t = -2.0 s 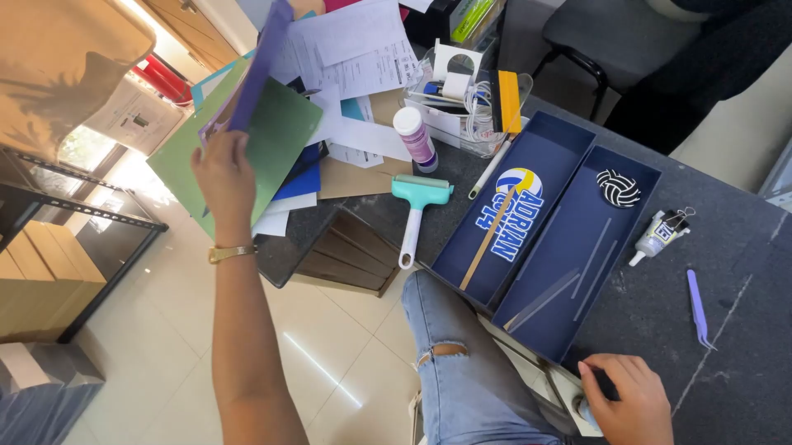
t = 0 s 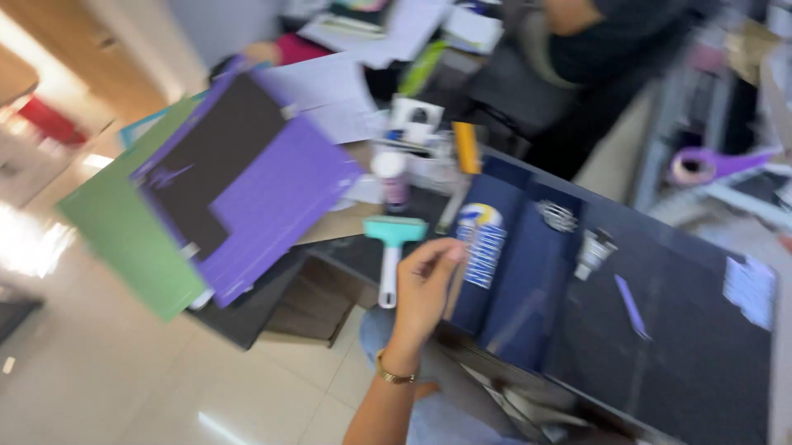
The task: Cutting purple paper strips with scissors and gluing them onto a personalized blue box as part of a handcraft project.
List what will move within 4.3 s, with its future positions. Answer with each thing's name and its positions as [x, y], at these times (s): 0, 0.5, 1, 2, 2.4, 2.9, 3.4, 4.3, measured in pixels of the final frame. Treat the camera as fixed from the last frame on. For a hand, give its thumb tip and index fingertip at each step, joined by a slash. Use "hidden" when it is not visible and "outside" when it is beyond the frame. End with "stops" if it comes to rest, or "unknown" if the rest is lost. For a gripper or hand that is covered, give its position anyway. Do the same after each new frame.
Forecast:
left hand: [452, 250]/[459, 248] [764, 393]/[766, 377] outside outside outside outside outside outside

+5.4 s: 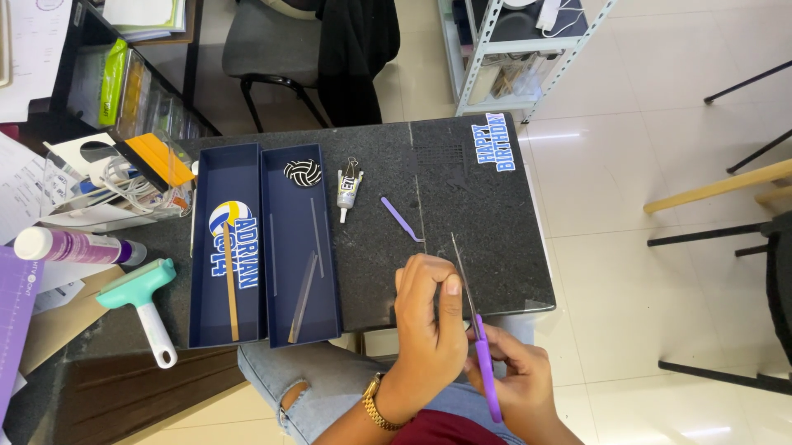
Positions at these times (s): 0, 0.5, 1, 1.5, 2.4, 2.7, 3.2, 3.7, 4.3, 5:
purple-handled scissors: [478, 324] [476, 324] [476, 329] [478, 355] [525, 262] [569, 200] [452, 108] [439, 112] [495, 243] [540, 256]
small black paper piece: [460, 274] hidden hidden hidden [464, 281] [435, 272] [397, 288] [414, 291] [445, 297] [478, 279]
left hand: [448, 280]/[455, 300] [433, 274]/[476, 262] [454, 265]/[474, 270] [426, 232]/[436, 230] [454, 267]/[455, 259] [419, 277]/[431, 289] [396, 294]/[407, 309] [416, 292]/[414, 288] [420, 293]/[434, 298] [418, 284]/[421, 272]
right hand: [462, 362]/[466, 335] [458, 361]/[464, 339] [460, 369]/[465, 356] [474, 396]/[469, 382] [474, 274]/[498, 266] [537, 221]/[553, 214] [461, 127]/[464, 127] [454, 126]/[458, 123] [456, 295]/[473, 280] [479, 299]/[500, 282]

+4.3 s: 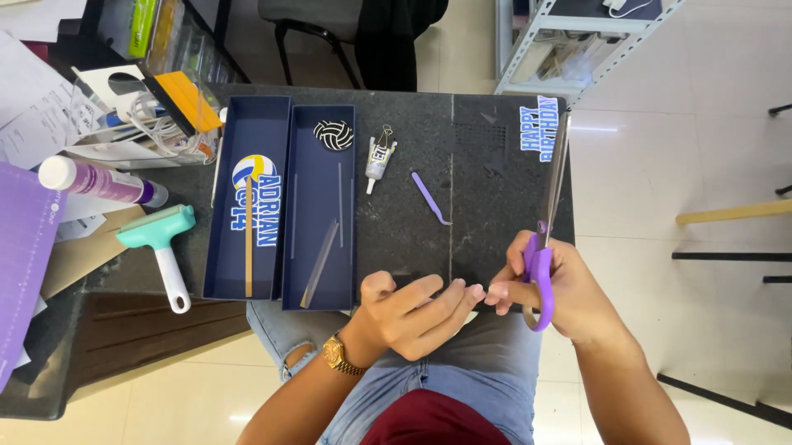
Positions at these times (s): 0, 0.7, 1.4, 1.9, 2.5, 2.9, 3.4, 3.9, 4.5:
purple-handled scissors: [543, 241] [595, 264] [553, 334] [552, 330] [543, 325] [535, 327] [509, 274] [508, 244] [496, 243]
small black paper piece: [484, 293] [522, 278] [556, 265] [573, 267] [556, 267] [546, 266] [417, 268] hidden hidden
left hand: [466, 289]/[477, 295] [459, 276]/[462, 262] [540, 264]/[549, 269] [563, 263]/[563, 275] [547, 263]/[551, 273] [538, 263]/[543, 271] [417, 278]/[423, 275] [382, 291]/[391, 288] [373, 301]/[383, 299]
right hand: [491, 290]/[513, 278] [517, 299]/[545, 285] [535, 365]/[527, 352] [539, 350]/[536, 353] [537, 345]/[530, 352] [522, 344]/[524, 352] [526, 302]/[526, 275] [512, 271]/[522, 251] [485, 256]/[496, 235]

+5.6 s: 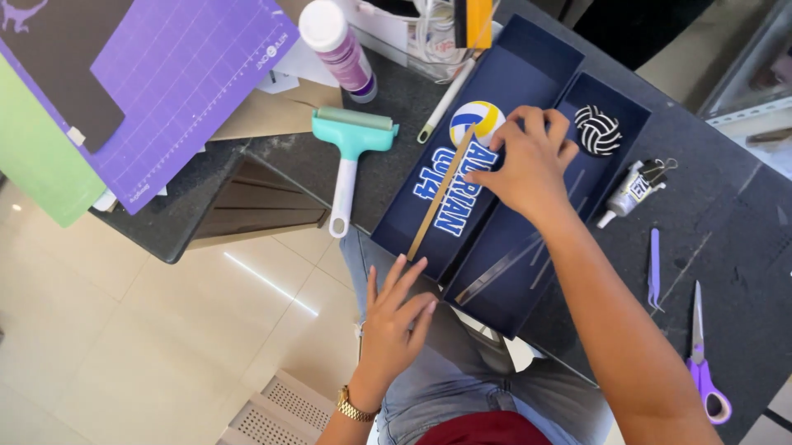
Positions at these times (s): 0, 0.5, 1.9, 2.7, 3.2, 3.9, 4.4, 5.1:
ADRIAN @14 lettering cutout: [455, 185] [564, 90] [440, 198] stops
black net-shaped paper cutout: hidden hidden hidden outside outside [739, 210] stops
glue tube with binder clip: [634, 190] [634, 190] [634, 190] [634, 190] [634, 190] [637, 200] [736, 271] [727, 354]
small white glue cap: [605, 220] [605, 220] [605, 220] [605, 220] [605, 220] [613, 222] [696, 282] [683, 356]
navy blue box tray: [544, 216] [544, 216] [544, 216] [544, 216] [544, 216] [547, 197] [552, 204] [567, 235]
left hand: [431, 303]/[434, 306] [431, 301]/[432, 306] [571, 337]/[571, 340] [558, 282]/[560, 275] [561, 285]/[563, 276] [560, 285]/[565, 279] [560, 297]/[564, 288] [585, 316]/[589, 308]
right hand: [466, 179]/[493, 154] [572, 91]/[602, 91] [734, 236]/[764, 200] outside outside [685, 198]/[653, 176] [761, 280]/[755, 246] [730, 370]/[728, 334]

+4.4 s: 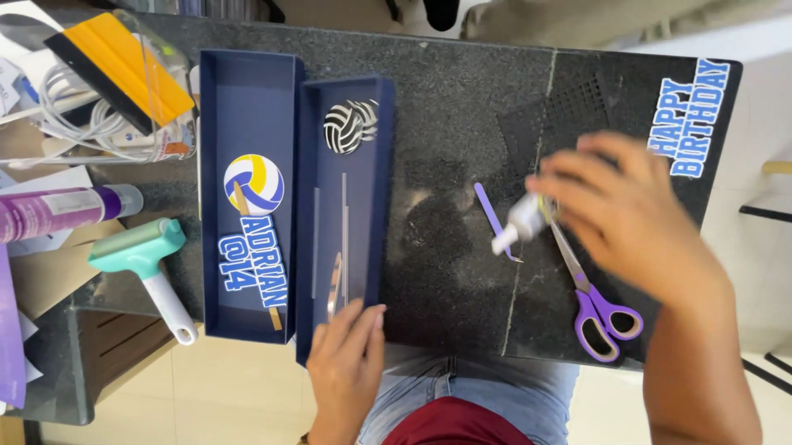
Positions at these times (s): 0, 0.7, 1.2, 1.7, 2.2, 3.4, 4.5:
small black paper piece: hidden hidden hidden hidden [311, 351] hidden [481, 383]
glue tube with binder clip: [532, 215] [563, 302] [471, 321] [428, 307] [428, 307] [444, 327] [471, 322]
small white glue cap: [504, 241] [531, 316] [443, 336] [414, 329] hidden [418, 345] [439, 349]
navy blue box tray: [344, 222] [377, 243] [370, 199] [368, 209] stops
left hand: [379, 321]/[382, 307] [411, 327]/[415, 315] [382, 301]/[387, 297] [307, 355]/[312, 344] [311, 360]/[311, 355] [418, 396]/[424, 388] [485, 398]/[484, 386]
right hand: [564, 211]/[533, 183] [583, 310]/[561, 278] [506, 318]/[470, 298] [355, 149]/[348, 103] [355, 304]/[352, 293] [435, 301]/[431, 294] [481, 379]/[487, 370]

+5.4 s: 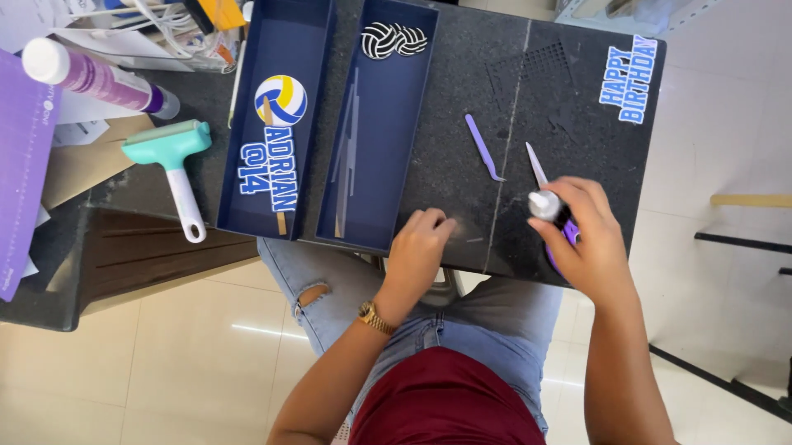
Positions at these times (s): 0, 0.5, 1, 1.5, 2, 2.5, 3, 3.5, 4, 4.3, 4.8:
small black paper piece: hidden hidden hidden hidden hidden hidden [501, 350] [528, 380] stops
glue tube with binder clip: [548, 208] [535, 265] [540, 290] [562, 281] [573, 279] [605, 261] [693, 386] outside [623, 442] [622, 440] [617, 439]
small white glue cap: [536, 199] [513, 243] [414, 192] [497, 191] stops
left hand: [445, 232]/[450, 227] [451, 226]/[460, 210] [434, 191]/[432, 189] [464, 204]/[464, 169] [452, 270]/[451, 245] [466, 272]/[459, 273] [496, 365]/[510, 326] [526, 399]/[533, 364] [528, 401]/[533, 363] [528, 397]/[532, 362] [532, 396]/[532, 362]
right hand: [529, 222]/[540, 189] [512, 276]/[524, 244] [519, 298]/[532, 267] [563, 294]/[561, 265] [571, 293]/[580, 271] [626, 266]/[610, 250] [703, 410]/[708, 357] outside [591, 430]/outside [581, 421]/[682, 441] [568, 421]/[677, 444]

